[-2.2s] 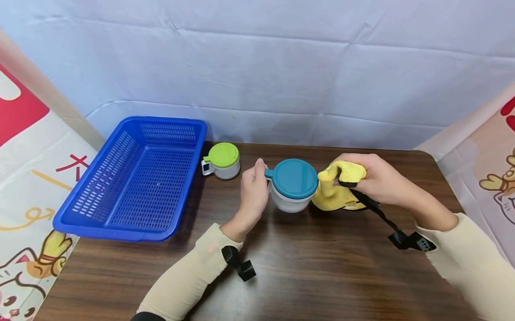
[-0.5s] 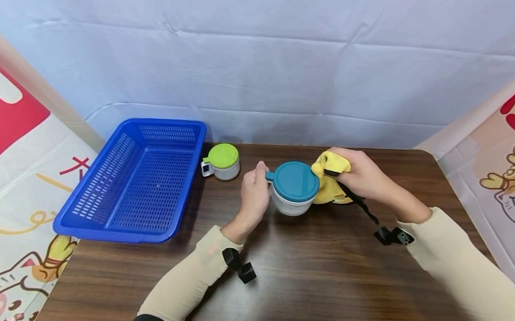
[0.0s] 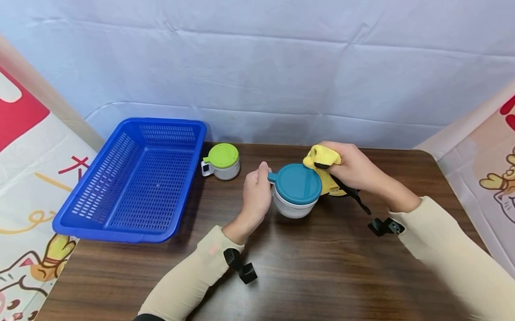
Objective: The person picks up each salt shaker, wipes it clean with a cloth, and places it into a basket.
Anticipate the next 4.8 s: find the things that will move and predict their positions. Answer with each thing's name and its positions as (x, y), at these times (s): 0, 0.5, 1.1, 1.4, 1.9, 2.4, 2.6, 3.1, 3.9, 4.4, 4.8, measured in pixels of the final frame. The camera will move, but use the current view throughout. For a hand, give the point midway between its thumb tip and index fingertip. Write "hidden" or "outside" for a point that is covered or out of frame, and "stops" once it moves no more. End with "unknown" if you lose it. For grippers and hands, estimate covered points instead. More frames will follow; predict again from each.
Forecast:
yellow cloth with black trim: (324, 168) (311, 159) (292, 161) (290, 163) (295, 157) (316, 155) (322, 159) (334, 166) (339, 181) (335, 184) (331, 181)
right hand: (320, 161) (307, 158) (290, 162) (289, 163) (297, 156) (314, 150) (322, 150) (331, 157) (335, 174) (331, 177) (328, 174)

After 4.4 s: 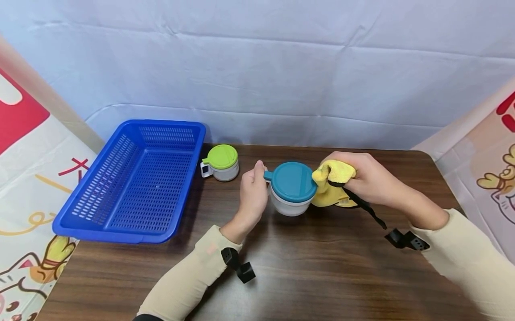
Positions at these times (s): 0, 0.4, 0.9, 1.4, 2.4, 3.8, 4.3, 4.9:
yellow cloth with black trim: (333, 184) (329, 181) (326, 174) (320, 166) (295, 157) (287, 164) (309, 164) (321, 166)
right hand: (329, 177) (327, 174) (325, 166) (319, 157) (292, 159) (288, 164) (305, 156) (316, 153)

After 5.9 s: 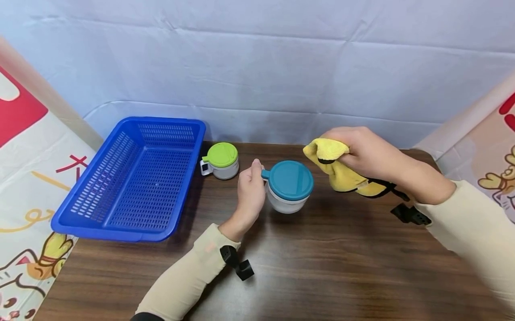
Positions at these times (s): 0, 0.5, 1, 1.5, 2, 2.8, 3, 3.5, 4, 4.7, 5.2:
yellow cloth with black trim: (338, 167) (329, 171) (306, 192) (299, 198) (306, 198) (308, 196) (310, 192) (313, 187) (316, 177) (326, 162) (327, 162)
right hand: (328, 153) (322, 165) (306, 190) (302, 192) (304, 191) (307, 186) (309, 183) (307, 179) (311, 168) (323, 157) (325, 155)

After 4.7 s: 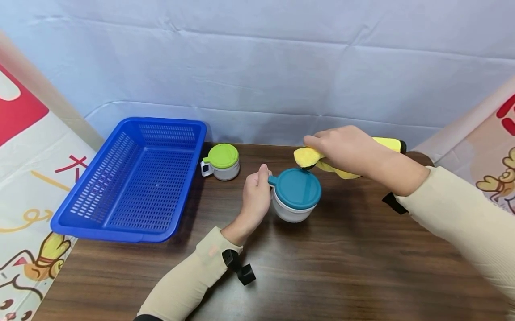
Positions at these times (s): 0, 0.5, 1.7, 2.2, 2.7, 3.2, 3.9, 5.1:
yellow cloth with black trim: (328, 164) (330, 163) (333, 167) (323, 181) (308, 197) (306, 198) (315, 186) (324, 165)
right hand: (325, 158) (327, 157) (334, 163) (324, 178) (311, 188) (309, 187) (309, 177) (323, 161)

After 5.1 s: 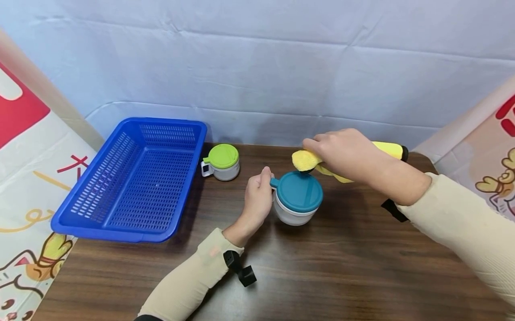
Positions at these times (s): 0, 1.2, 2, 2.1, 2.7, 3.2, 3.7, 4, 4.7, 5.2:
yellow cloth with black trim: (323, 166) (337, 167) (313, 195) (312, 196) (302, 204) (305, 205) (309, 199) (312, 193) (320, 179) (332, 170)
right hand: (322, 161) (343, 162) (318, 187) (318, 187) (310, 193) (308, 192) (306, 186) (308, 180) (316, 166) (329, 166)

